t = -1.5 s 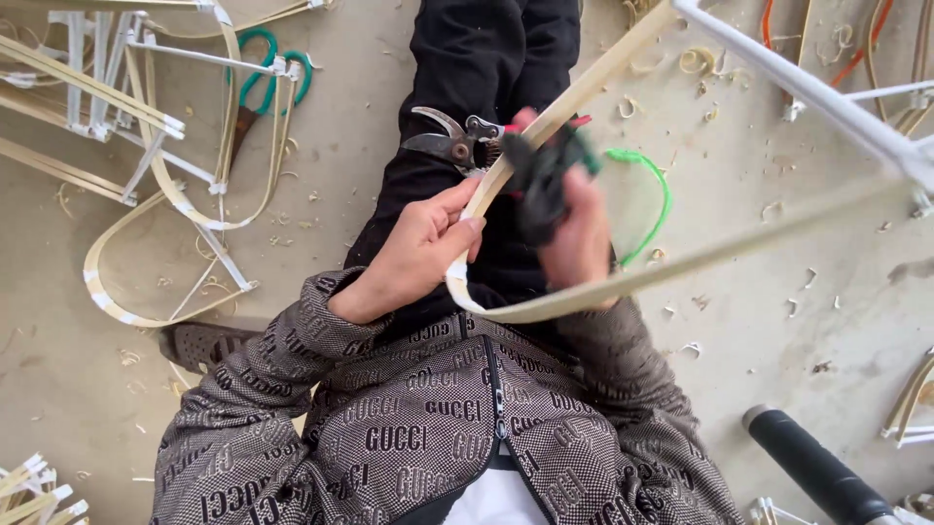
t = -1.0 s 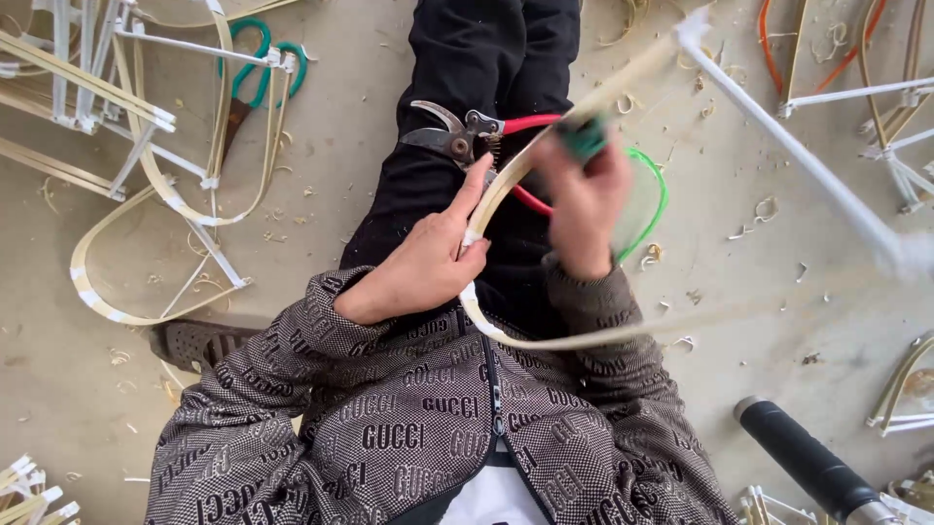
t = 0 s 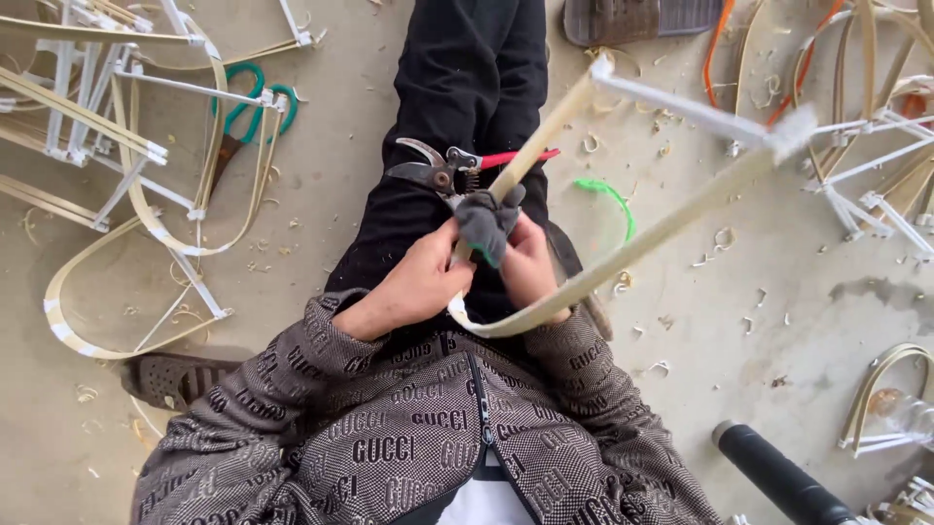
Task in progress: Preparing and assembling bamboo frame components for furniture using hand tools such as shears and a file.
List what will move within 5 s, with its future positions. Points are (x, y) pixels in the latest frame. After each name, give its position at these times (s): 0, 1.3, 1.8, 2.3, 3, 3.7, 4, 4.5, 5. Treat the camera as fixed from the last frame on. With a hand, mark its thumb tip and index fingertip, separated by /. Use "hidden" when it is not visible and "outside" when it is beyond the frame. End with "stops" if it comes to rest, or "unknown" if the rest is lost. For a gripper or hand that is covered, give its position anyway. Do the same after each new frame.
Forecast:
U-shaped bamboo frame with white crossbar: (606, 197) (603, 181) (651, 274) (656, 283) (628, 186) (532, 145) (564, 147) (555, 158) (552, 175)
gray work glove with green cuff: (487, 226) (508, 172) (485, 191) (491, 188) (512, 158) (486, 141) (538, 124) (683, 87) (631, 176)
left hand: (472, 269)/(482, 206) (444, 269)/(458, 257) (523, 361)/(514, 339) (529, 370)/(517, 347) (477, 295)/(481, 283) (461, 234)/(477, 237) (452, 243)/(473, 243) (459, 253)/(476, 262) (444, 259)/(462, 266)
right hand: (496, 214)/(494, 190) (496, 188)/(479, 182) (479, 202)/(457, 178) (486, 195)/(482, 160) (517, 156)/(533, 127) (484, 149)/(491, 145) (555, 140)/(549, 121) (608, 78)/(620, 72) (608, 158)/(616, 125)

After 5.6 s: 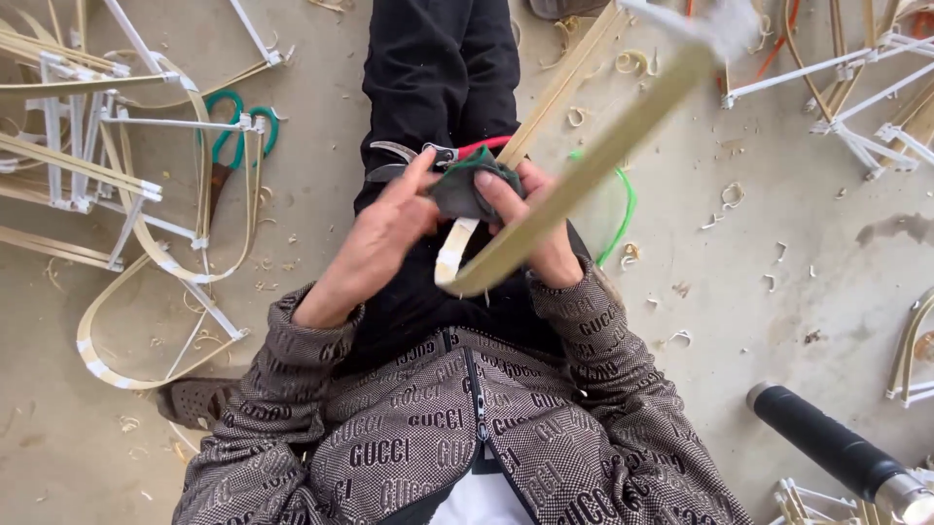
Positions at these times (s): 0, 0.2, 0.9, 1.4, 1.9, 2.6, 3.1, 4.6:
U-shaped bamboo frame with white crossbar: (576, 160) (526, 182) (527, 216) (491, 271) (403, 270) (353, 296) (375, 340) (426, 240)
gray work glove with green cuff: (470, 187) (465, 201) (521, 99) (506, 148) (531, 136) (442, 83) stops
red-handled pruning shears: (432, 165) (432, 165) (432, 165) (432, 165) (432, 165) (441, 184) (646, 159) (541, 149)
left hand: (433, 215)/(446, 179) (461, 242)/(466, 200) (438, 270)/(445, 227) (404, 282)/(414, 240) (416, 179)/(415, 117) (376, 180)/(404, 161) (410, 209)/(427, 178) (348, 263)/(336, 178)
right hand: (482, 178)/(481, 168) (476, 180)/(474, 169) (526, 119)/(515, 113) (539, 149)/(531, 134) (531, 141)/(516, 108) (469, 222)/(450, 138) (564, 166)/(602, 120) (483, 184)/(490, 144)

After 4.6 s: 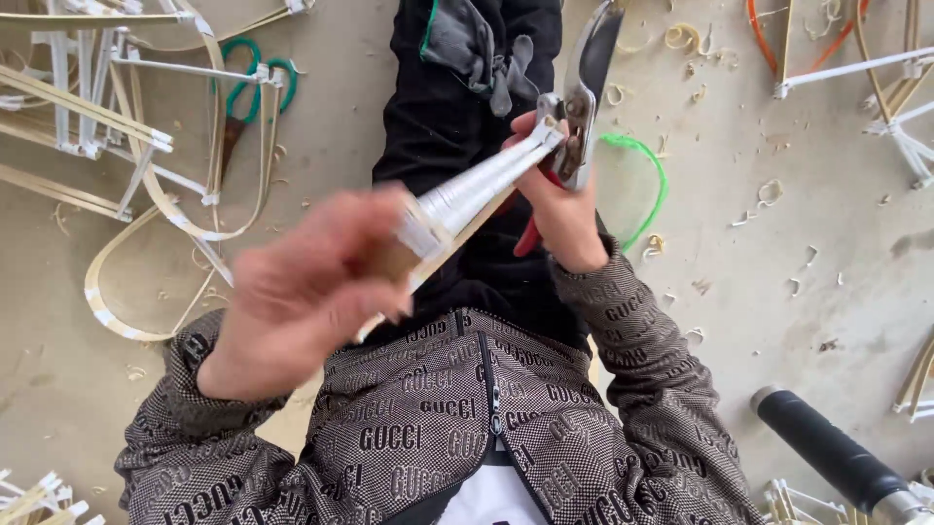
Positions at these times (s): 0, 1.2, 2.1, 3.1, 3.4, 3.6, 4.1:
U-shaped bamboo frame with white crossbar: (445, 233) (472, 177) hidden hidden hidden hidden hidden
U-shaped bamboo frame with white crossbar: (200, 146) (200, 146) (156, 169) (433, 222) (364, 165) (346, 201) (405, 220)
red-handled pruning shears: (569, 139) (458, 222) (460, 218) (473, 216) stops
left hand: (368, 261)/(358, 167) (356, 144)/(343, 105) (122, 182)/(85, 133) (357, 300)/(382, 249) (249, 118)/(200, 52) (237, 74)/(191, 12) (334, 107)/(347, 75)
right hand: (504, 172)/(513, 129) (535, 265)/(528, 227) (473, 258)/(465, 189) (522, 144)/(499, 126) (495, 180)/(491, 172) (445, 255)/(450, 223) (473, 119)/(465, 67)

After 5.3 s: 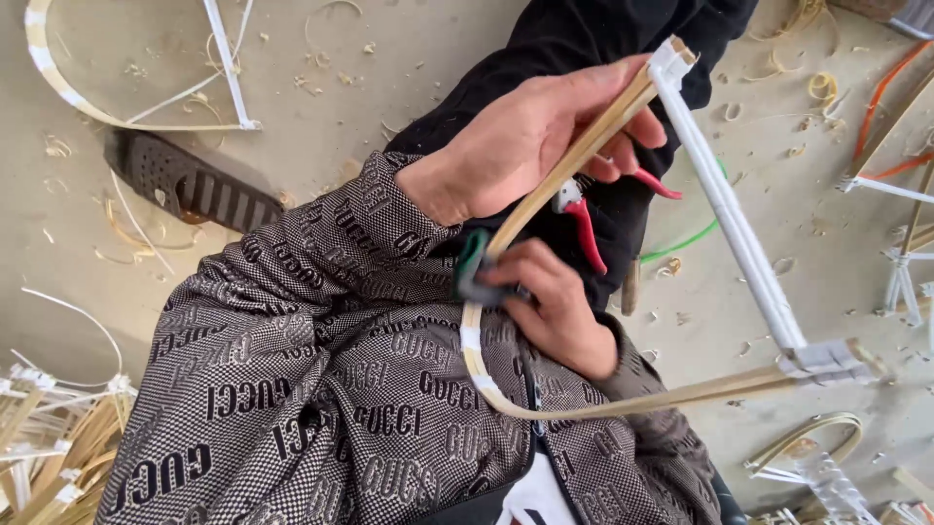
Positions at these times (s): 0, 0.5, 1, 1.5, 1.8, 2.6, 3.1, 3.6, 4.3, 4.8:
U-shaped bamboo frame with white crossbar: (628, 270) (646, 268) (625, 283) (679, 77) (767, 294) (779, 297) (741, 307) (732, 333) (658, 230) (656, 133)
gray work glove with green cuff: (482, 273) (695, 128) (490, 285) (679, 203) (617, 148) (651, 142) (700, 151) (705, 158) (668, 165) (755, 179)
left hand: (597, 58)/(661, 79) (606, 69)/(664, 64) (588, 118)/(639, 90) (506, 170)/(513, 125) (586, 488)/(618, 410) (614, 493)/(640, 438) (621, 195)/(651, 108) (603, 209)/(640, 144) (580, 210)/(620, 167) (588, 188)/(610, 164)
right hand: (525, 284)/(514, 263) (676, 149)/(707, 137) (519, 294)/(504, 277) (687, 213)/(704, 179) (598, 147)/(606, 115) (632, 132)/(640, 113) (700, 152)/(712, 125) (686, 145)/(729, 123) (654, 165)/(666, 149) (678, 188)/(694, 158)

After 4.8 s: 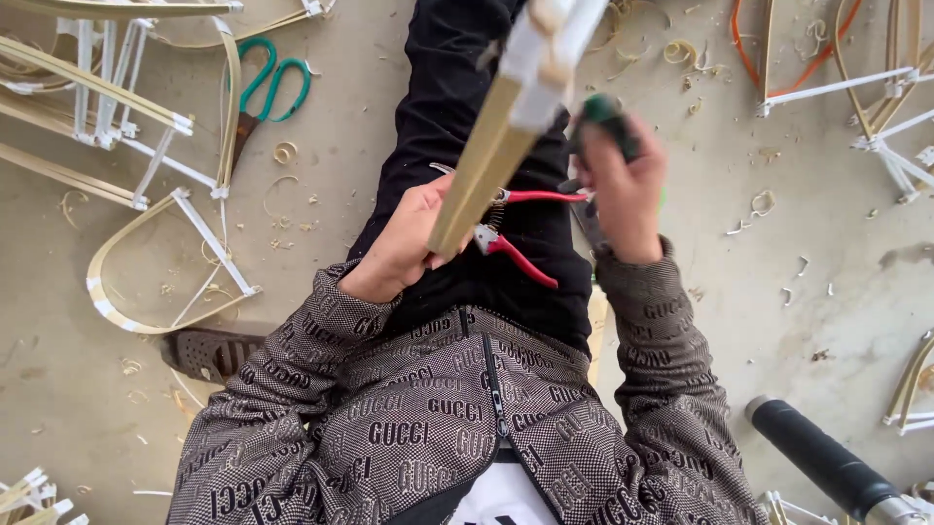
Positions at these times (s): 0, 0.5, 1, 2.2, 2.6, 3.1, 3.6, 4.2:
U-shaped bamboo frame with white crossbar: (504, 139) (578, 129) (577, 137) (551, 169) (565, 195) (480, 268) (459, 282) (484, 282)
gray work glove with green cuff: (603, 128) (573, 83) (615, 55) (589, 79) (599, 95) (489, 193) (521, 214) (510, 192)
left hand: (473, 204)/(491, 177) (481, 223)/(508, 192) (483, 224)/(511, 193) (479, 231)/(500, 213) (484, 240)/(505, 213) (487, 224)/(499, 211) (474, 240)/(482, 211) (452, 226)/(450, 163)
right hand: (555, 167)/(551, 139) (549, 109)/(561, 101) (579, 95)/(583, 91) (572, 111)/(568, 104) (564, 125)/(575, 96) (496, 190)/(506, 149) (493, 194)/(499, 149) (485, 208)/(497, 150)

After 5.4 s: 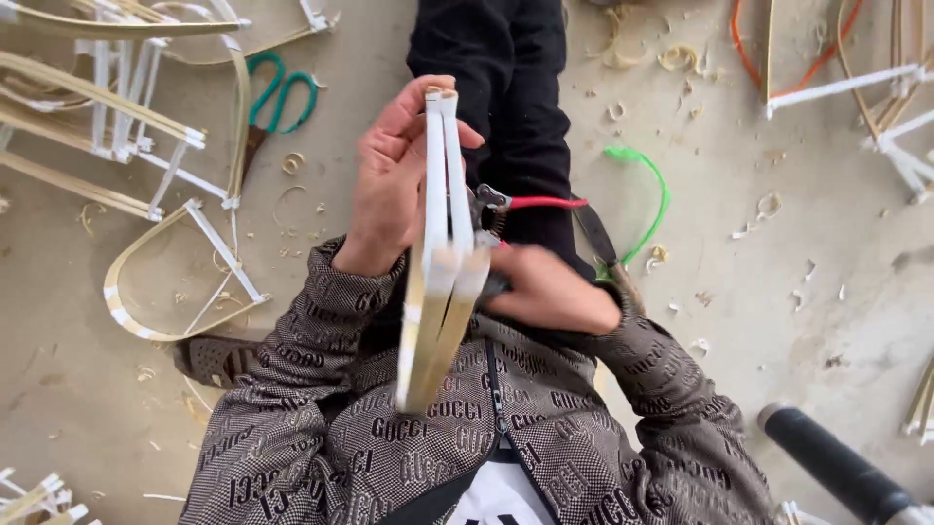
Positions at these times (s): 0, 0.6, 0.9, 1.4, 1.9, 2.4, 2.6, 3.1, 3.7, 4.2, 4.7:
U-shaped bamboo frame with white crossbar: (438, 255) (419, 158) (494, 204) (493, 222) (542, 214) (531, 215) (562, 217) (558, 224) (667, 139) hidden hidden
U-shaped bamboo frame with white crossbar: (178, 109) (178, 109) (178, 109) (178, 109) (178, 109) (178, 109) (178, 109) (178, 109) (210, 152) (220, 165) (306, 175)
gray work glove with green cuff: (493, 277) (504, 150) stops
left hand: (444, 133)/(451, 85) (310, 111)/(274, 50) (439, 242)/(418, 163) (462, 258)/(450, 99) (499, 217)/(490, 82) (479, 215)/(465, 88) (454, 230)/(439, 93) (395, 275)/(369, 125) (252, 132)/(251, 157) (261, 166)/(246, 136) (145, 171)/(146, 131)
right hand: (481, 310)/(457, 281) (501, 230)/(492, 154) (544, 170)/(529, 167) (535, 192)/(514, 186) (528, 224)/(524, 208) (525, 225)/(520, 204) (535, 210)/(526, 191) (567, 211)/(564, 168) (739, 162)/(710, 151) (647, 144)/(642, 120) (517, 170)/(508, 141)

